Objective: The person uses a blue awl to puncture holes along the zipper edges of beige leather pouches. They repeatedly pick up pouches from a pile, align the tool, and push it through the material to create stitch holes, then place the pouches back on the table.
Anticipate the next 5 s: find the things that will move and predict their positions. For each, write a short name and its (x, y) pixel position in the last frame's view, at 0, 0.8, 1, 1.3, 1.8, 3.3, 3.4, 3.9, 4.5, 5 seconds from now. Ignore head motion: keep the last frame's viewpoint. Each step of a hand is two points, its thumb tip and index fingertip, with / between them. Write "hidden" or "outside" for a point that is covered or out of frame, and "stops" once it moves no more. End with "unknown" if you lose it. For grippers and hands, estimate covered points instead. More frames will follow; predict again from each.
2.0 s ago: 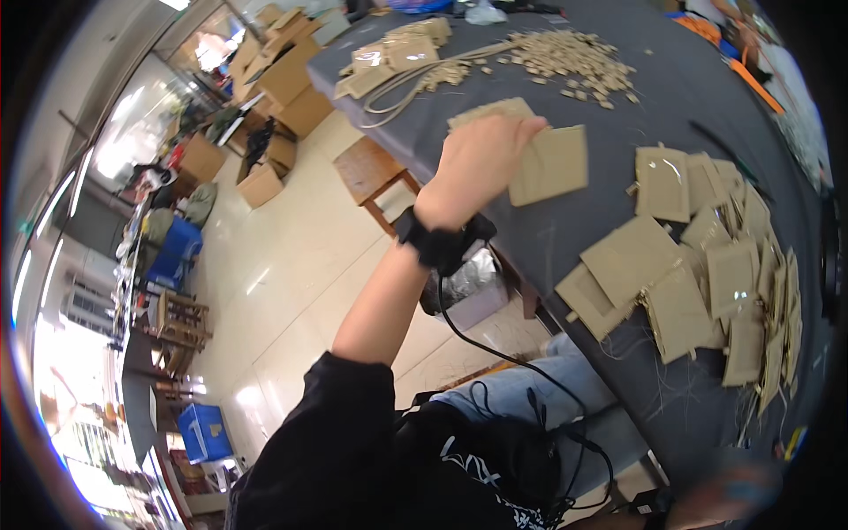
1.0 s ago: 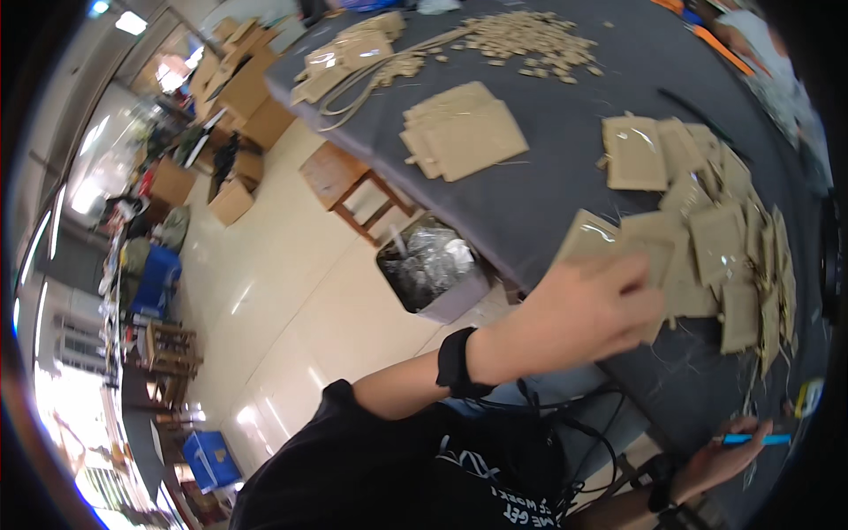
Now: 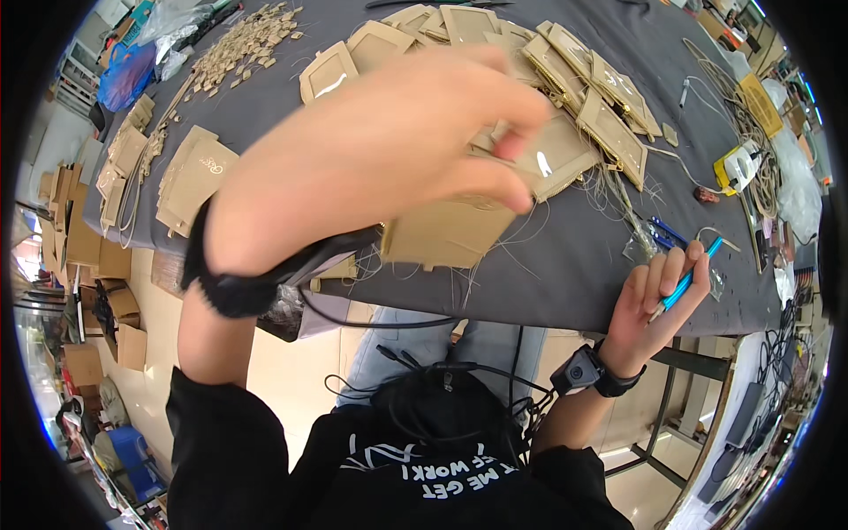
blue metal awl: (686, 281) (650, 281) (608, 240) (579, 225) (571, 232) (581, 238) (605, 256) (711, 356) (611, 264) (580, 251)
beige leather zipper pouch: (448, 223) (448, 223) (448, 223) (448, 223) (448, 223) (448, 223) (448, 223) (539, 231) (529, 250) (529, 250)
left hand: (505, 180)/(494, 139) (491, 277)/(494, 224) (459, 265)/(462, 242) (445, 268)/(448, 252) (439, 259)/(446, 254) (428, 253)/(425, 236) (449, 255)/(445, 218) (497, 263)/(504, 252) (463, 305)/(498, 257) (440, 280)/(451, 267)
right hand: (707, 258)/(694, 248) (691, 263)/(663, 232) (642, 222)/(614, 196) (597, 200)/(578, 188) (607, 200)/(590, 188) (634, 210)/(602, 187) (657, 231)/(626, 205) (751, 343)/(734, 315) (649, 228)/(616, 208) (607, 210)/(596, 193)

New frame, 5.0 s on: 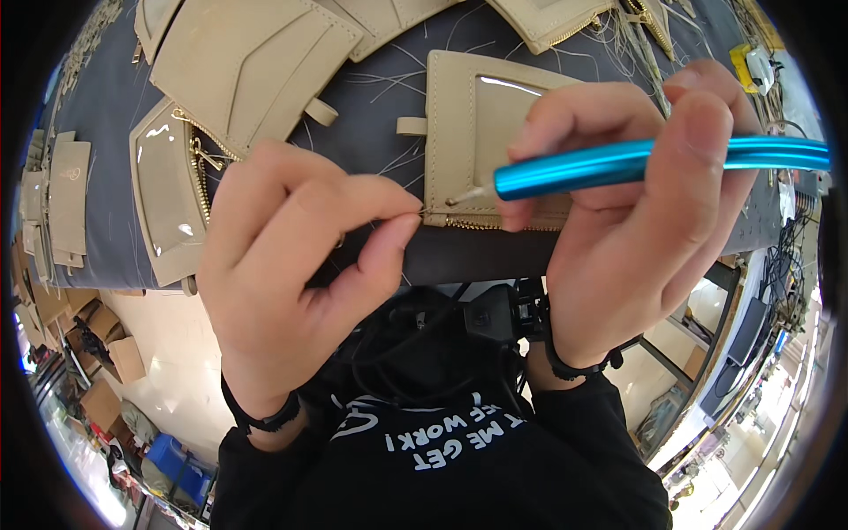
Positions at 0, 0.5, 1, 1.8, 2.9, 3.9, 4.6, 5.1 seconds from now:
blue metal awl: (643, 160) (616, 148) (611, 146) (613, 148) (731, 268) (704, 156) (686, 163) (682, 150)
beige leather zipper pouch: (168, 192) (168, 192) (168, 192) (168, 192) (111, 163) (526, 177) (520, 173) (520, 173)
left hand: (371, 218)/(382, 198) (374, 212)/(373, 202) (380, 217)/(373, 209) (388, 234)/(371, 222) (131, 214)/(130, 234) (368, 208)/(463, 137) (385, 188)/(373, 145) (378, 125)/(363, 137)
right hand: (724, 100)/(658, 54) (679, 61)/(636, 39) (675, 64)/(631, 34) (676, 62)/(628, 38) (788, 245)/(753, 202) (763, 120)/(716, 79) (767, 151)/(710, 92) (781, 129)/(702, 47)

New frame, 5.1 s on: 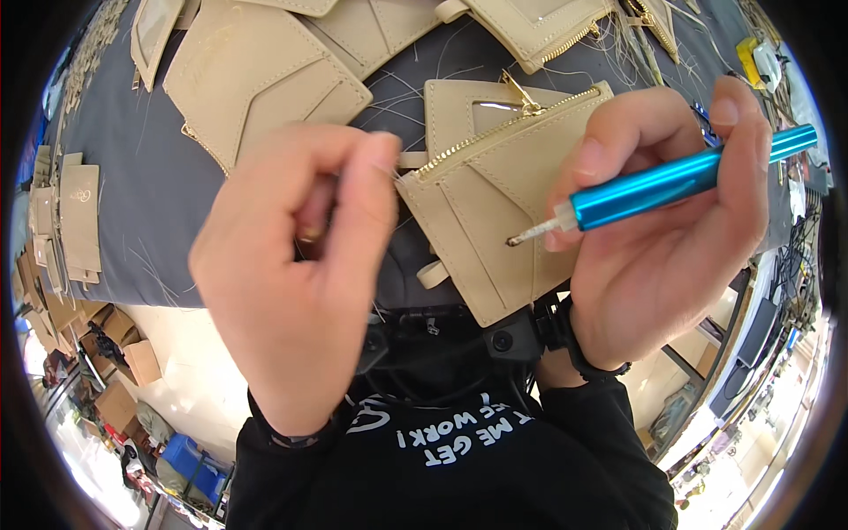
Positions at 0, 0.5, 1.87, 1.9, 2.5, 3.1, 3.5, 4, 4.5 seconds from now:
blue metal awl: (682, 176) (636, 146) (601, 135) (600, 135) (602, 133) (603, 128) (609, 125) (710, 201) (786, 396)
beige leather zipper pouch: (504, 205) (504, 205) (504, 205) (504, 205) (504, 205) (504, 205) (504, 205) (514, 196) (567, 193)
left hand: (374, 155)/(361, 165) (333, 186)/(334, 191) (359, 223)/(360, 219) (360, 223)/(361, 220) (336, 196)/(327, 210) (378, 272)/(334, 249) (293, 249)/(302, 238) (422, 223)/(388, 171) (443, 238)/(467, 211)
right hand: (791, 154)/(708, 63) (769, 132)/(646, 57) (695, 57)/(606, 34) (693, 55)/(606, 33) (729, 100)/(613, 100) (698, 67)/(616, 24) (695, 66)/(614, 27) (769, 154)/(713, 100) unknown

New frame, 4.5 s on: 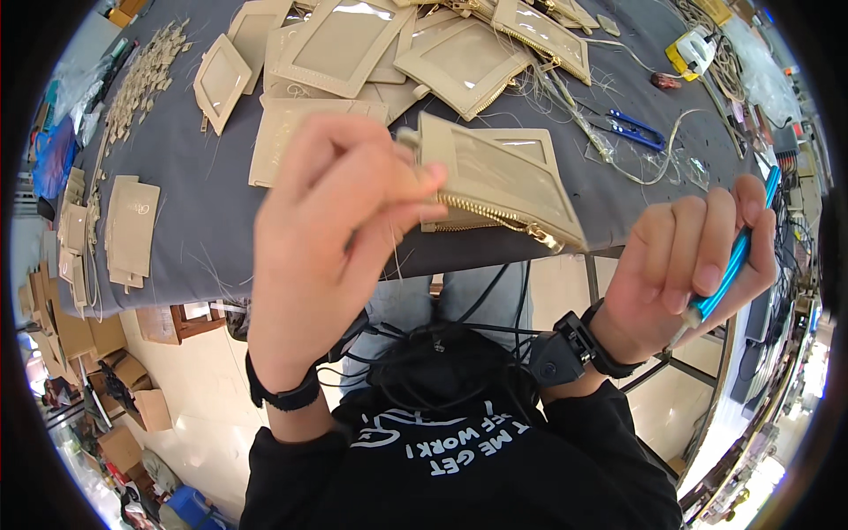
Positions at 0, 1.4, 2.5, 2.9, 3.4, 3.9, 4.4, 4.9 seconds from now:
blue metal awl: (731, 262) (515, 136) (526, 129) (568, 149) (647, 187) (709, 222) (636, 145) (576, 126)
beige leather zipper pouch: (498, 183) (478, 180) stops
beige leather zipper pouch: (302, 135) (302, 135) (302, 135) (315, 149) (299, 143) (240, 120) (489, 170) (484, 168)
left hand: (423, 206)/(428, 180) (401, 206)/(390, 209) (367, 206)/(358, 207) (310, 172)/(272, 200) (323, 168)/(252, 181) (259, 171)/(228, 165) (451, 236)/(441, 159) (413, 237)/(430, 179)
right hand: (770, 215)/(751, 207) (530, 92)/(507, 100) (538, 93)/(507, 97) (596, 99)/(551, 98) (684, 152)/(634, 149) (745, 197)/(718, 175) (683, 113)/(630, 90) (611, 69)/(561, 69)

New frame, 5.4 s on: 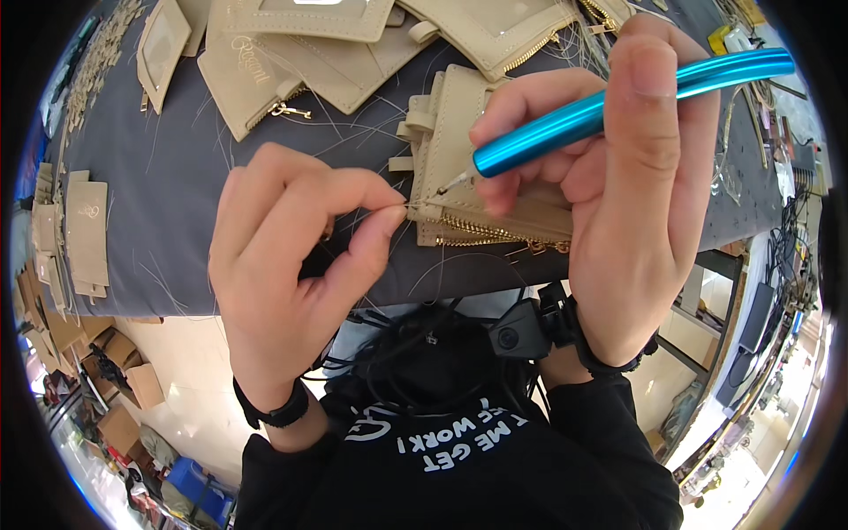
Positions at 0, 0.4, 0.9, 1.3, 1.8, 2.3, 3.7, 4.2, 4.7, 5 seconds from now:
blue metal awl: hidden hidden hidden hidden (663, 137) (795, 300) (694, 143) (590, 96) (540, 103) (530, 102)
beige leather zipper pouch: (490, 156) (490, 156) (490, 156) (490, 156) (490, 156) (540, 150) (482, 196) (468, 214) stops
left hand: (366, 213)/(365, 198) (379, 216)/(372, 204) (383, 213)/(376, 202) (376, 200)/(374, 190) (362, 206)/(361, 120) (440, 218)/(457, 146) (382, 128)/(331, 189) (349, 208)/(348, 216) (319, 228)/(327, 234) (320, 226)/(326, 226)

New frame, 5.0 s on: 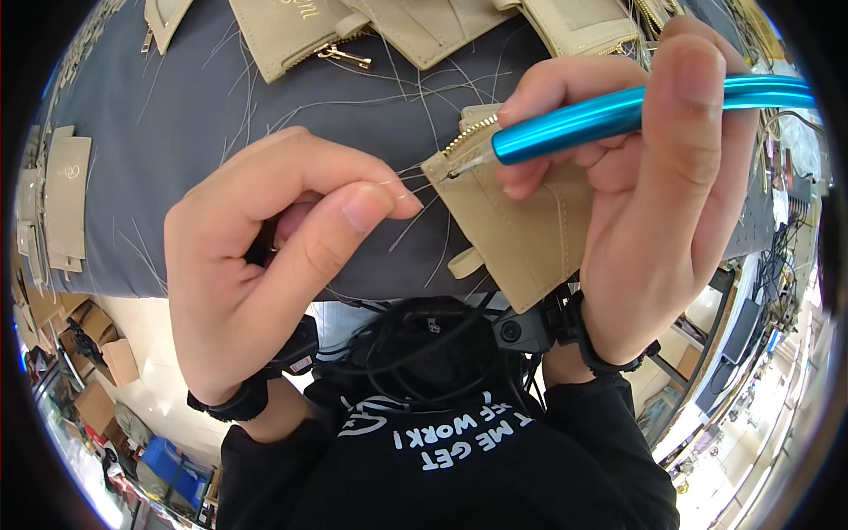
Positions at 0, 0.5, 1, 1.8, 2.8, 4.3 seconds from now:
blue metal awl: (639, 107) (646, 112) (642, 108) (773, 281) (773, 284) (772, 222)
beige leather zipper pouch: (519, 212) (519, 212) (519, 212) (696, 86) (727, 221) hidden
beige leather zipper pouch: (289, 26) (289, 26) (289, 26) (289, 26) outside (572, 191)
left hand: (372, 199)/(366, 200) (378, 216)/(370, 220) (378, 221)/(373, 207) (554, 185)/(509, 123) unknown
right hand: (723, 55)/(633, 27) (725, 51)/(639, 30) (728, 61)/(635, 41) (797, 281)/(794, 258) (798, 283)/(793, 263) (821, 216)/(783, 154)

